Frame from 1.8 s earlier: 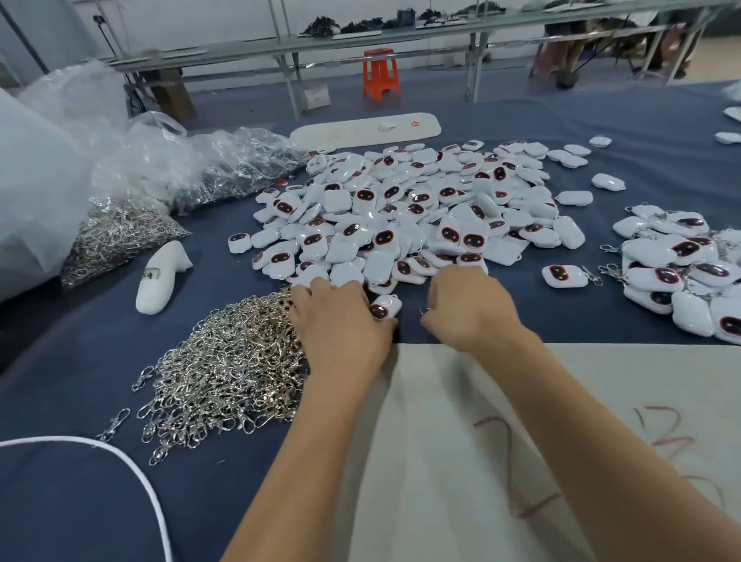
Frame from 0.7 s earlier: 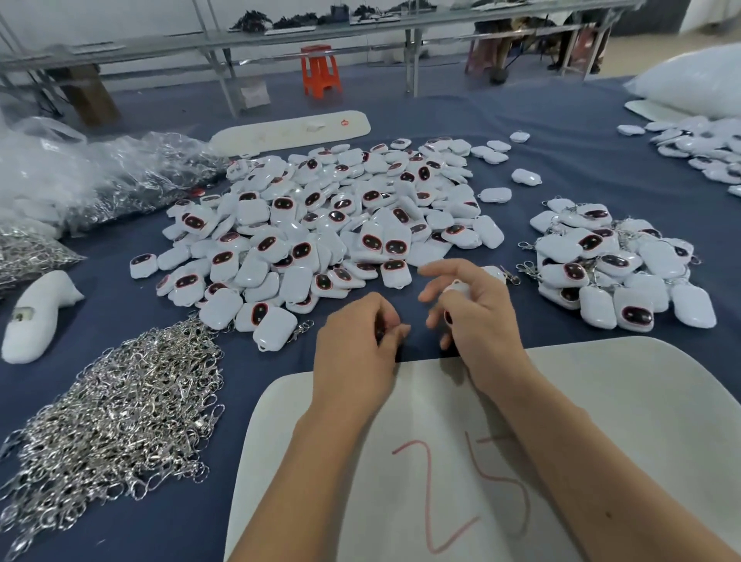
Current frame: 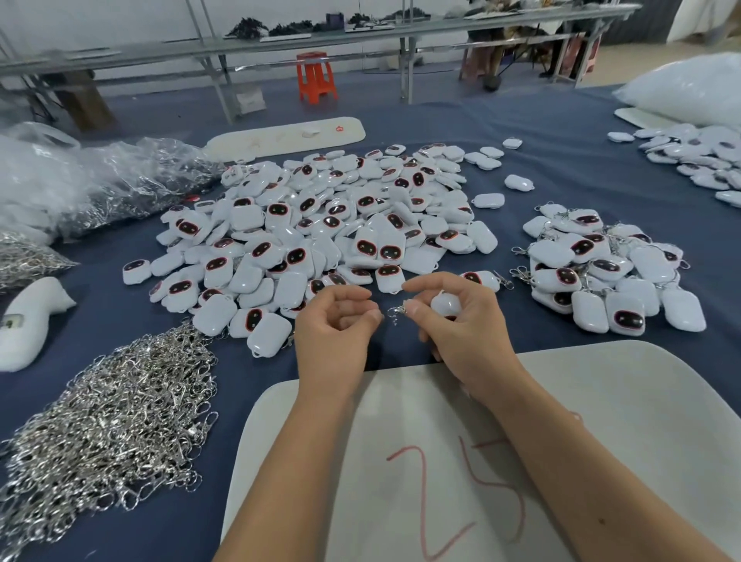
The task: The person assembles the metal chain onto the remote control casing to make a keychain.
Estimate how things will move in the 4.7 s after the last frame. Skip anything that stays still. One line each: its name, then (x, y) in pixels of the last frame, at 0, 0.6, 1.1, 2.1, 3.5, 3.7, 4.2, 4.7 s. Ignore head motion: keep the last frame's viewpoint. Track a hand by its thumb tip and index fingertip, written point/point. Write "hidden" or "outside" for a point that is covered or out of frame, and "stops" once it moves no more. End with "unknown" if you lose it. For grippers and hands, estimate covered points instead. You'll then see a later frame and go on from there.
small metal keychain chain with clasp: (396, 313) (402, 309) (405, 308) (395, 306) (407, 307) (404, 306) (405, 296) (399, 301)
left hand: (372, 314)/(369, 296) (379, 311)/(376, 301) (395, 316)/(398, 311) (389, 313)/(392, 306) (392, 301)/(403, 304) (385, 299)/(398, 304) (389, 301)/(400, 301) (386, 306)/(396, 310)
right hand: (406, 300)/(404, 289) (415, 297)/(411, 291) (417, 295)/(412, 291) (402, 307)/(400, 310) (418, 294)/(414, 304) (416, 292)/(412, 301) (414, 294)/(406, 295) (414, 293)/(402, 303)

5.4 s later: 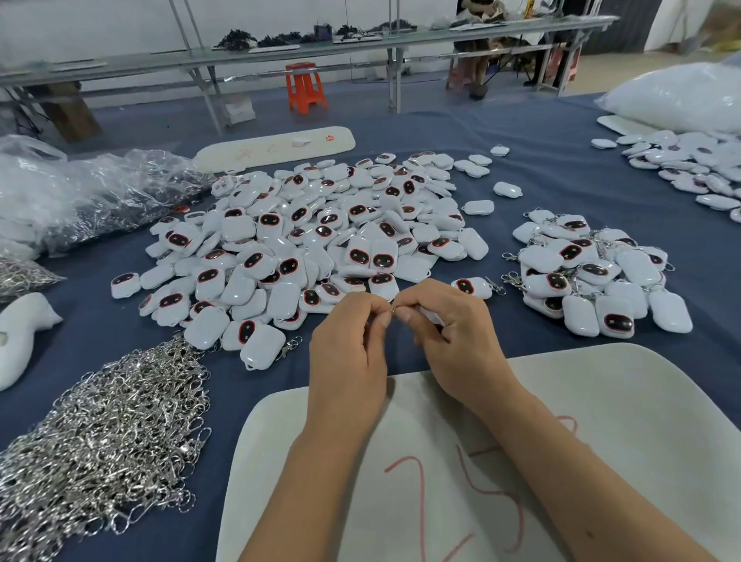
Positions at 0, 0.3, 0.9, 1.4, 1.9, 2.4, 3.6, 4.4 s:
white remote casing with red-rimmed black button panel: (433, 316) (433, 314) (441, 293) (431, 308) (425, 322) (430, 317) (423, 321) (432, 311)
small metal keychain chain with clasp: (393, 309) (391, 309) (396, 328) (403, 338) (400, 337) (402, 334) hidden hidden
left hand: (380, 310)/(391, 317) (375, 307)/(387, 315) (378, 322)/(388, 330) (387, 327)/(396, 339) (381, 332)/(390, 339) (384, 334)/(395, 341) (384, 348)/(396, 334) (397, 314)/(405, 333)
right hand: (405, 309)/(396, 314) (404, 305)/(395, 309) (427, 296)/(430, 277) (420, 298)/(414, 302) (413, 311)/(406, 317) (418, 306)/(411, 313) (413, 312)/(408, 318) (422, 296)/(431, 300)

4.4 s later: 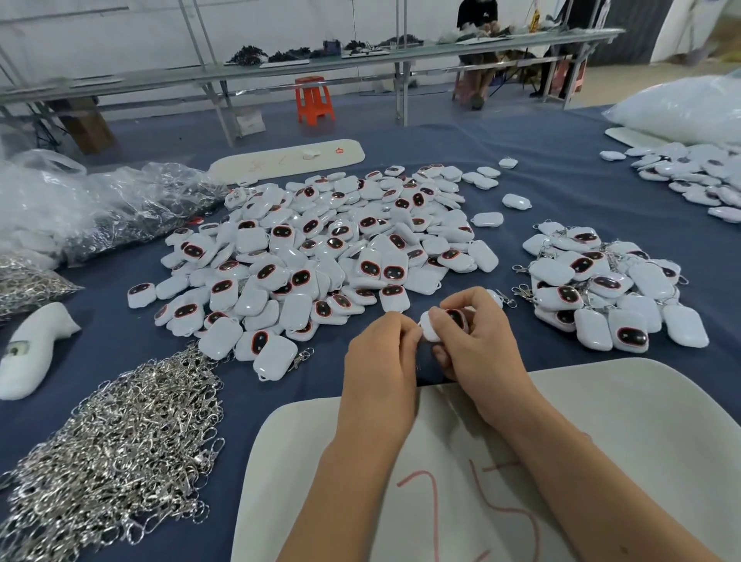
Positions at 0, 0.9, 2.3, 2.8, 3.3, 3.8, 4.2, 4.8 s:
white remote casing with red-rimmed black button panel: (443, 323) (439, 348) (443, 347) (437, 351) (433, 354) (447, 310) (441, 312) (433, 318)
small metal keychain chain with clasp: hidden (402, 332) (410, 333) (412, 326) (416, 313) (422, 347) (417, 353) (416, 354)
left hand: (409, 326)/(417, 345) (385, 317)/(398, 324) (399, 319)/(407, 326) (398, 317)/(405, 324) (401, 313)/(410, 319) (398, 347)/(411, 347) (398, 351)/(410, 347) (401, 356)/(408, 342)
right hand: (433, 308)/(442, 312) (408, 324)/(401, 334) (416, 322)/(414, 331) (419, 318)/(417, 325) (415, 313)/(414, 319) (438, 310)/(450, 287) (438, 303)/(433, 286) (425, 316)/(423, 296)

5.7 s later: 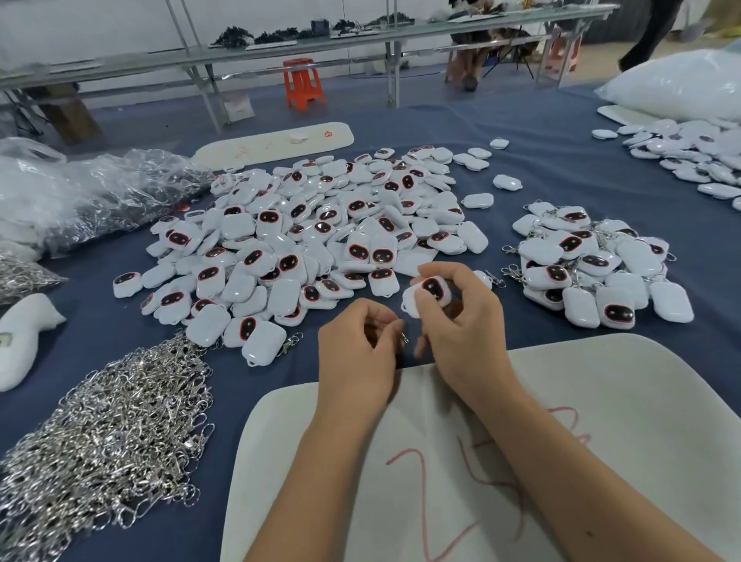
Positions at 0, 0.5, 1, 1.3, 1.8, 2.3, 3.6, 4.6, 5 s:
white remote casing with red-rimmed black button panel: (426, 295) (427, 331) (430, 326) (432, 322) (435, 322) (440, 327) (436, 319) (437, 325) (436, 326)
small metal keychain chain with clasp: (403, 337) (388, 324) (388, 314) (388, 315) (389, 312) (390, 323) (396, 325) (400, 316) (400, 316)
left hand: (395, 324)/(399, 326) (372, 311)/(380, 313) (378, 323)/(380, 307) (376, 318)/(374, 302) (373, 316)/(395, 298) (375, 307)/(365, 300) (391, 308)/(395, 317) stops
right hand: (427, 293)/(419, 277) (397, 315)/(382, 319) (394, 313)/(389, 320) (397, 311)/(393, 316) (406, 305)/(393, 302) (405, 295)/(401, 310) (410, 305)/(399, 311) (403, 301)/(399, 307) (401, 302)/(397, 308)

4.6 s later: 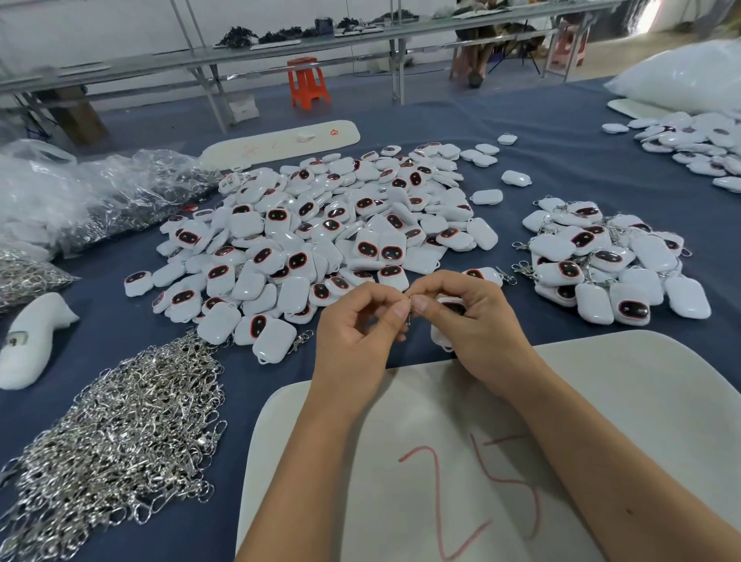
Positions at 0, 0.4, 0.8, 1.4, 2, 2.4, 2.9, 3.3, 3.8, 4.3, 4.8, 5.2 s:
white remote casing with red-rimmed black button panel: (448, 322) (448, 323) (447, 316) (451, 320) (447, 324) (448, 287) (441, 289) (432, 295) (427, 298) (449, 308) (454, 309) (456, 307)
small metal keychain chain with clasp: (411, 313) (411, 313) (411, 315) (412, 317) (405, 310) (417, 324) (417, 330) (416, 331) (412, 326) (408, 321) (414, 318) (413, 314)
left hand: (401, 306)/(406, 310) (399, 307)/(407, 311) (397, 309)/(405, 316) (398, 302)/(406, 308) (379, 314)/(393, 315) (396, 327)/(409, 325) (398, 326)/(411, 325) (402, 342)/(412, 332) (396, 313)/(402, 325) (396, 308)/(407, 313) (398, 312)/(410, 318) (407, 305)/(411, 308)
right hand: (414, 298)/(410, 304) (412, 299)/(408, 305) (414, 306)/(402, 304) (418, 304)/(408, 310) (434, 278)/(434, 285) (449, 282)/(438, 260) (439, 282)/(427, 266) (428, 290)/(420, 276) (421, 289)/(416, 281) (418, 306)/(400, 297) (416, 309)/(415, 313) (416, 304)/(416, 307)

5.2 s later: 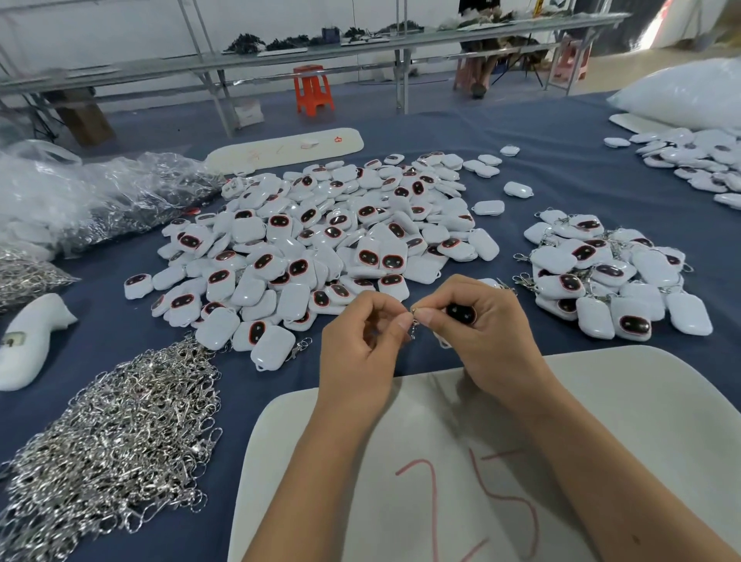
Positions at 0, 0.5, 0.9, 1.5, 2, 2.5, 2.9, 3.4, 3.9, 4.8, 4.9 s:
white remote casing with red-rimmed black button panel: (456, 319) (453, 322) (452, 323) (453, 320) (449, 321) (458, 301) (452, 295) (451, 297) (450, 301) (442, 306) (443, 305)
small metal keychain chain with clasp: (413, 324) (414, 321) (414, 328) (408, 323) (416, 319) (412, 316) (422, 333) stops
left hand: (407, 315)/(411, 319) (404, 316)/(410, 320) (406, 321)/(417, 328) (396, 311)/(405, 322) (400, 305)/(413, 312) (388, 321)/(401, 324) (397, 335)/(413, 330) (393, 340)/(412, 331) (400, 339)/(420, 331) (402, 319)/(414, 328) (404, 317)/(417, 326)
right hand: (416, 314)/(416, 317) (418, 316)/(413, 316) (423, 319)/(413, 321) (419, 311)/(412, 317) (421, 307)/(415, 315) (448, 298)/(446, 282) (446, 289)/(443, 280) (445, 291)/(442, 282) (443, 296)/(439, 289) (434, 299)/(434, 296) (434, 297)/(436, 295)

